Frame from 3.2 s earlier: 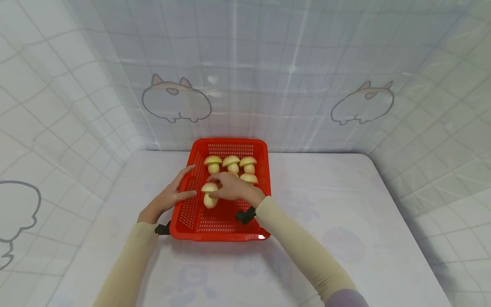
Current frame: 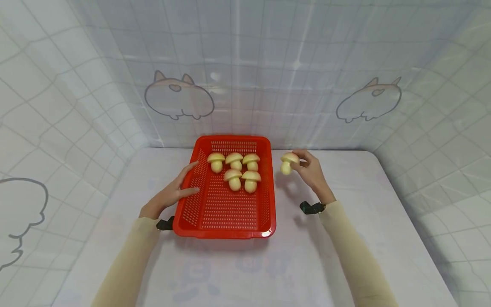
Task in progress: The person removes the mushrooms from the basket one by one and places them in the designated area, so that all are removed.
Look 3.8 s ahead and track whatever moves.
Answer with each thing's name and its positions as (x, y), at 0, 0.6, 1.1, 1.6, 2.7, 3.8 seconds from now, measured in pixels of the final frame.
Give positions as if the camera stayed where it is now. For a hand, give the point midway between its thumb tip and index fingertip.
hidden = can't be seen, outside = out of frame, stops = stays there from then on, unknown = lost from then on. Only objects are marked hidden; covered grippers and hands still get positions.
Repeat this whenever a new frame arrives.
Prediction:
cream toy mushroom: (288, 163) (297, 171) (301, 172) (306, 172) stops
right hand: (285, 158) (295, 167) (298, 168) (303, 168) stops

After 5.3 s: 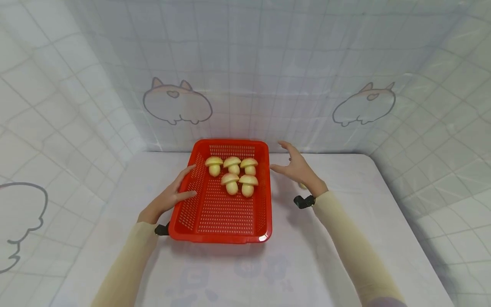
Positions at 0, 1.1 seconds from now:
right hand: (268, 154) (225, 158)

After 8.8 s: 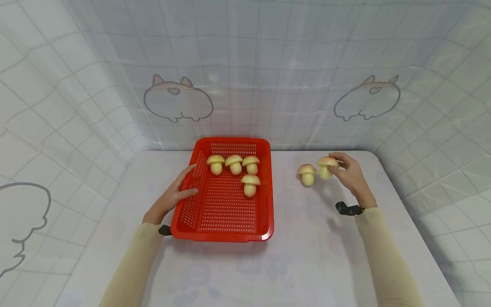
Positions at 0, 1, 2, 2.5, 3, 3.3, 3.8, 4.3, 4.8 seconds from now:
right hand: (324, 161) (325, 168) (321, 169) (318, 169) (319, 168) (321, 164) (322, 153) (304, 149) (276, 155)

